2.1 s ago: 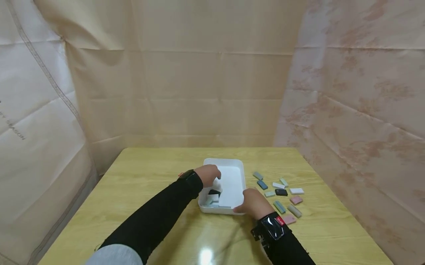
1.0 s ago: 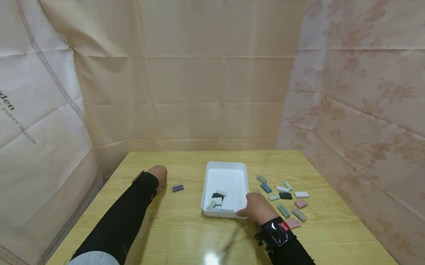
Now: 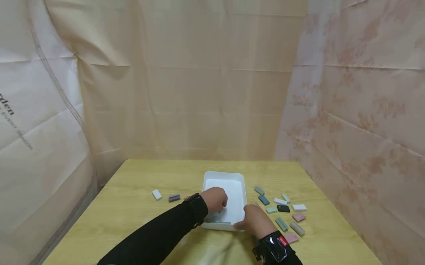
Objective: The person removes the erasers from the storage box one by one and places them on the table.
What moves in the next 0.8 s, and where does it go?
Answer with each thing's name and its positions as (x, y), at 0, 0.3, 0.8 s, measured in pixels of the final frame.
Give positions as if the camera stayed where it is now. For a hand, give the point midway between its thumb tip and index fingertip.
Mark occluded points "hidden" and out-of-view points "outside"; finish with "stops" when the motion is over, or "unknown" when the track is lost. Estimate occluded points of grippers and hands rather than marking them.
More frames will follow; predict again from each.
cream eraser: hidden (219, 192) (187, 179)

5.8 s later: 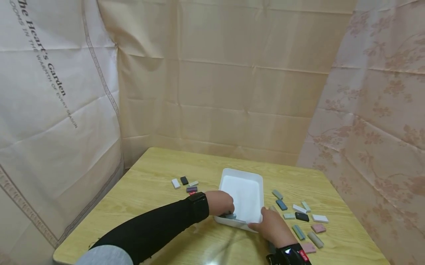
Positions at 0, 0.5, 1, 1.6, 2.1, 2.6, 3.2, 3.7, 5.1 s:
off-white eraser: (221, 200) (217, 190) hidden hidden hidden (204, 207) stops
light blue eraser: (230, 216) (230, 216) (230, 216) (230, 216) (235, 217) (215, 178) (203, 179) (195, 179) hidden
thin white eraser: hidden (221, 216) (221, 216) (221, 216) (221, 216) (221, 216) (221, 216) hidden (223, 194)
left hand: (228, 212) (217, 194) (208, 204) (235, 213) (235, 215) (217, 182) (199, 178) (230, 214) (225, 195)

